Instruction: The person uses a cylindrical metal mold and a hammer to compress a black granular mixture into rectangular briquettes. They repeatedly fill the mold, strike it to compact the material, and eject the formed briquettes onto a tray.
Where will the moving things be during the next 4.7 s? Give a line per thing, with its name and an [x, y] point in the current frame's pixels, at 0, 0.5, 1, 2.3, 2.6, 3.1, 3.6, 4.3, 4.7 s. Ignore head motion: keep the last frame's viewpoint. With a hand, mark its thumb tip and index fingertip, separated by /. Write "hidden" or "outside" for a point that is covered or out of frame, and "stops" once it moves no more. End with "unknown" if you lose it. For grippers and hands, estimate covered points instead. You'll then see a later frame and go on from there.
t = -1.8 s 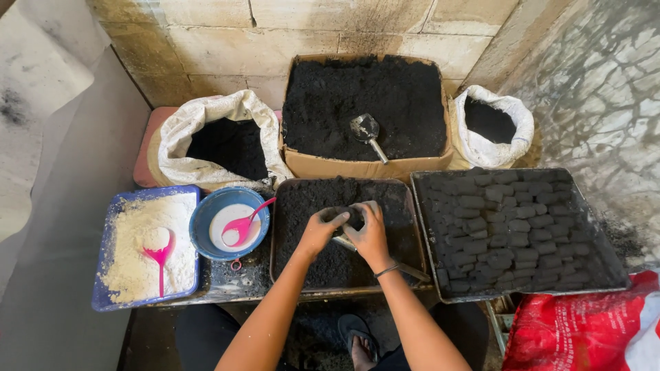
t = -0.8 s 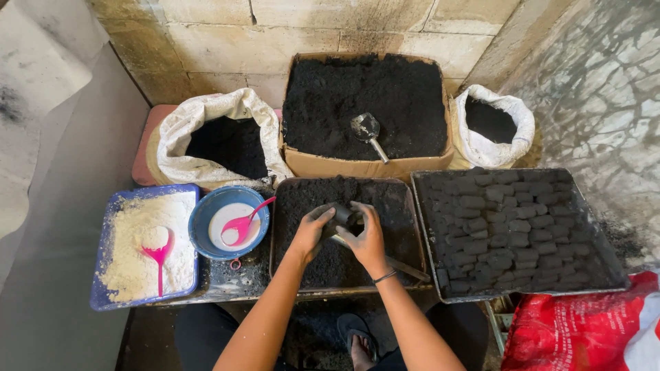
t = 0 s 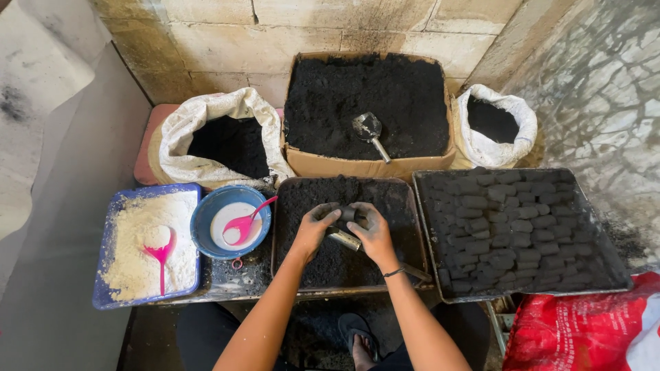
black cylindrical briquette: [346, 213] [346, 212] [345, 213] [347, 215] [348, 216] [347, 215] [354, 217] [355, 217] [375, 228]
left hand: [341, 210]/[336, 204] [345, 220]/[339, 200] [347, 221]/[338, 204] [345, 227]/[339, 207] [341, 215]/[336, 205] [346, 223]/[338, 204] [344, 219]/[340, 211] [354, 226]/[347, 213] [353, 233]/[354, 214]
right hand: [345, 225]/[351, 207] [347, 219]/[351, 205] [351, 219]/[358, 201] [349, 222]/[355, 207] [347, 225]/[357, 211] [356, 218]/[361, 208] [357, 224]/[368, 209] [362, 224]/[372, 207] [372, 234]/[380, 222]

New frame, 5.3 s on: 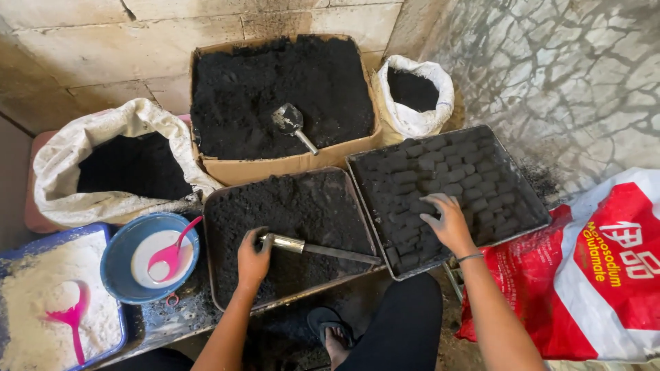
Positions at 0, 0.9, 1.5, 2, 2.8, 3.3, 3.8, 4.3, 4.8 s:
cylindrical metal mold: [287, 243] [287, 243] [281, 243] [279, 242] [263, 218] [278, 222] [294, 219] [313, 224] [305, 229]
long dark tamping rod: [340, 254] [340, 254] [324, 254] [321, 253] [327, 216] [340, 232] stops
left hand: [271, 237]/[268, 230] [270, 237]/[267, 230] [266, 244]/[256, 226] [255, 248]/[261, 234] [256, 231]/[246, 215] [271, 237]/[265, 222] [279, 228]/[268, 213] [301, 231]/[296, 215] [278, 247]/[264, 236]
right hand: [421, 214]/[424, 199] [409, 216]/[432, 201] [326, 263]/[331, 249] [330, 258]/[334, 250] [341, 236]/[347, 237] [299, 221]/[298, 208] [308, 215]/[313, 213] [307, 236]/[312, 222] [300, 238]/[304, 225]

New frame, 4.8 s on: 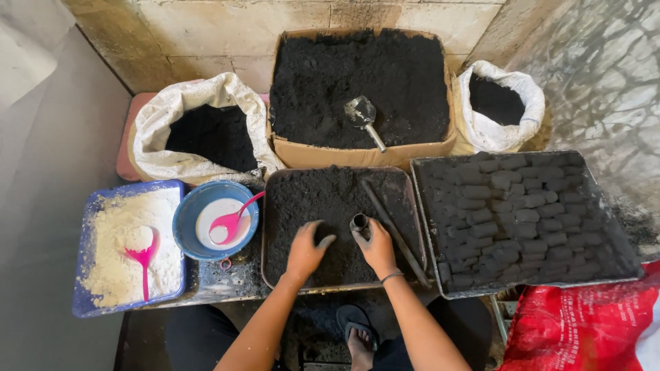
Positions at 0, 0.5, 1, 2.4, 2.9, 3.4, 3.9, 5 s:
left hand: [335, 236]/[322, 223] [361, 231]/[362, 211] [329, 264]/[321, 233] [345, 207]/[341, 202] [354, 200]/[350, 202] [352, 210]/[348, 206] [328, 271]/[329, 229] [334, 229]/[331, 224]
right hand: [354, 232]/[360, 220] [354, 249]/[371, 238] [329, 272]/[344, 239] [366, 213]/[377, 203] [366, 208]/[374, 202] [370, 206]/[376, 202] [344, 279]/[361, 241] [368, 233]/[373, 222]

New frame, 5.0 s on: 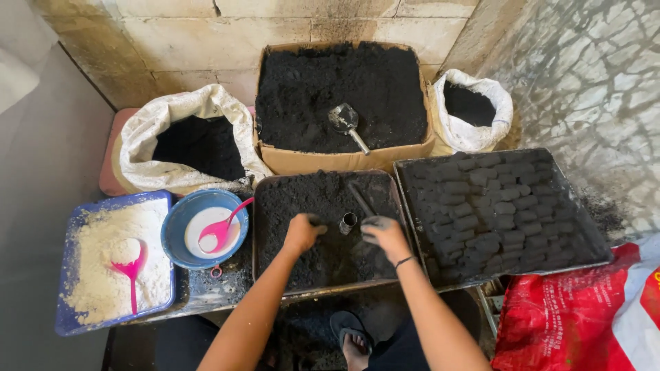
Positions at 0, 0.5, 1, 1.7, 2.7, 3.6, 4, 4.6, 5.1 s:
left hand: [323, 230]/[321, 225] [344, 204]/[340, 205] [321, 232]/[310, 227] [301, 262]/[297, 243] [346, 203]/[338, 208] [308, 260]/[313, 242] [310, 248]/[309, 241] [343, 199]/[337, 205] [323, 223]/[313, 221]
right hand: [357, 230]/[361, 220] [352, 209]/[357, 205] [357, 234]/[358, 230] [322, 265]/[320, 252] [350, 210]/[357, 205] [329, 265]/[340, 243] [340, 250]/[344, 244] [354, 205]/[356, 203] [362, 217]/[370, 204]

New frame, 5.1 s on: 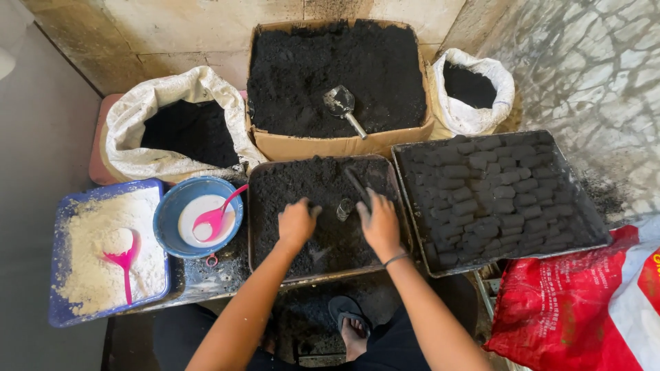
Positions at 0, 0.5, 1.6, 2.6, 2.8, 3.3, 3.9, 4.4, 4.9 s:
long dark tamping rod: [360, 190] [360, 190] [360, 190] [383, 203] [384, 173] [408, 162] [380, 173] [369, 178] [383, 164]
left hand: [319, 210]/[309, 208] [337, 228]/[337, 203] [337, 224]/[337, 203] [339, 230]/[330, 199] [349, 222]/[334, 193] [347, 219]/[341, 202] stops
right hand: [359, 204]/[367, 190] [337, 232]/[338, 205] [337, 229]/[341, 201] [384, 193]/[381, 190] [375, 181]/[381, 173] [387, 167]/[392, 164] [361, 181]/[366, 186] [349, 188]/[359, 193] [360, 174]/[367, 178]

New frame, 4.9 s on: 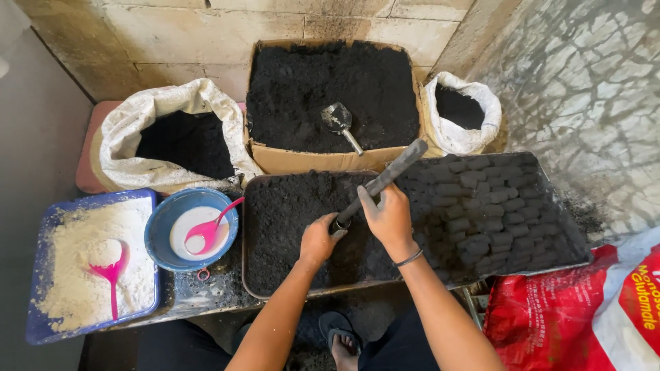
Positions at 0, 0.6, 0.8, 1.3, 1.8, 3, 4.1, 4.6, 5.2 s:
long dark tamping rod: [383, 181] [367, 194] [367, 196] [382, 187] [371, 195] [372, 194] [381, 196] [368, 204] [367, 198]
right hand: [360, 190]/[367, 194] [349, 206]/[357, 211] [348, 205]/[355, 208] [361, 192]/[364, 195] [351, 204]/[358, 208] [351, 202]/[357, 205] [358, 206]/[365, 205] [351, 214]/[357, 211] [348, 210]/[354, 213]

